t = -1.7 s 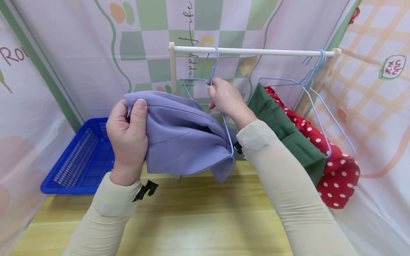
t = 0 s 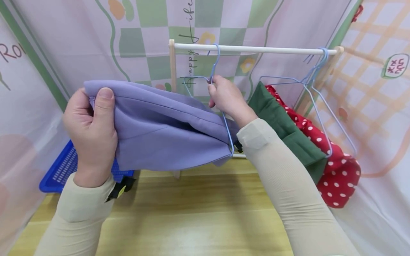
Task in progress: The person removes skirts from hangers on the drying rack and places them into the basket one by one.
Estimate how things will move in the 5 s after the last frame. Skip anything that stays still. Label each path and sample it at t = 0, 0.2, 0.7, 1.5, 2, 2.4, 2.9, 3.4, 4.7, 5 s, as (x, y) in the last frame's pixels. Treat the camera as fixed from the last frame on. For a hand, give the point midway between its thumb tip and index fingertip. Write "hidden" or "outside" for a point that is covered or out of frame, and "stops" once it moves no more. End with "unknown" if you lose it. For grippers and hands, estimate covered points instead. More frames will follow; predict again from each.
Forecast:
lavender skirt: (163, 129) (159, 127) (145, 124) (126, 127) (92, 148) (107, 147) (129, 153) (127, 157) (129, 164) (129, 167)
left hand: (119, 93) (114, 91) (87, 86) (43, 81) (45, 93) (76, 95) (110, 100) (119, 101) (130, 106) (136, 110)

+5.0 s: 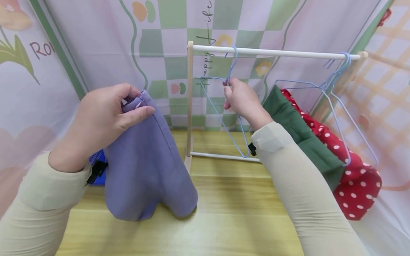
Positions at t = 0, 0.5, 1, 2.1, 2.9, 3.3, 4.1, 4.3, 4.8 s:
lavender skirt: (146, 162) (145, 155) (143, 150) (144, 122) (129, 118) (111, 131) (103, 138) (106, 142) (119, 149)
left hand: (155, 108) (146, 94) (142, 88) (139, 65) (107, 65) (77, 83) (59, 95) (66, 98) (97, 110)

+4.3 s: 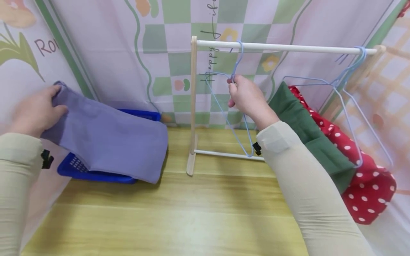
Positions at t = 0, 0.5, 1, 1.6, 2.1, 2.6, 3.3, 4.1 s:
lavender skirt: (110, 139) (123, 146) (141, 151) (147, 153) (148, 153) (149, 154) (147, 153) (144, 151)
left hand: (71, 95) (101, 107) (137, 124) (154, 133) (157, 136) (158, 141) (154, 140) (148, 138)

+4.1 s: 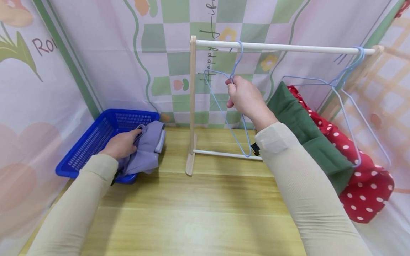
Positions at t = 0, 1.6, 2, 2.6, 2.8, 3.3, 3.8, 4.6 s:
lavender skirt: (143, 151) hidden (142, 151) (143, 152) (143, 152) (135, 151) (121, 152) (121, 153)

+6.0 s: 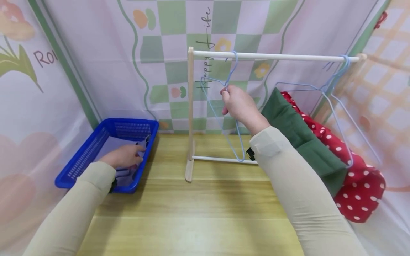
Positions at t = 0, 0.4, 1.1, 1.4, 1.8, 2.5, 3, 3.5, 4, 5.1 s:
lavender skirt: (119, 153) (113, 161) stops
left hand: (153, 155) (156, 151) (189, 143) (195, 135) (195, 113) (202, 102) (205, 106) (204, 108) (204, 110) (204, 111)
right hand: (231, 92) (230, 92) (230, 93) (229, 93) (229, 93) (229, 93) (229, 94) (229, 95) (230, 98) (281, 88)

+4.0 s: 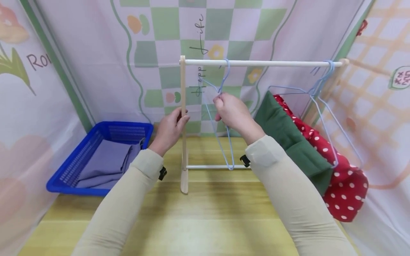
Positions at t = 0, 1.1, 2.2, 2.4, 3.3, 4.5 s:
dark green skirt: (295, 145) (295, 145) (284, 151) (277, 153) (271, 152) (264, 151)
light blue wire hanger: (313, 105) (313, 105) (308, 104) (306, 105) (292, 105) (285, 104)
right hand: (223, 102) (271, 92) (322, 120) (316, 122) (305, 116) (295, 106)

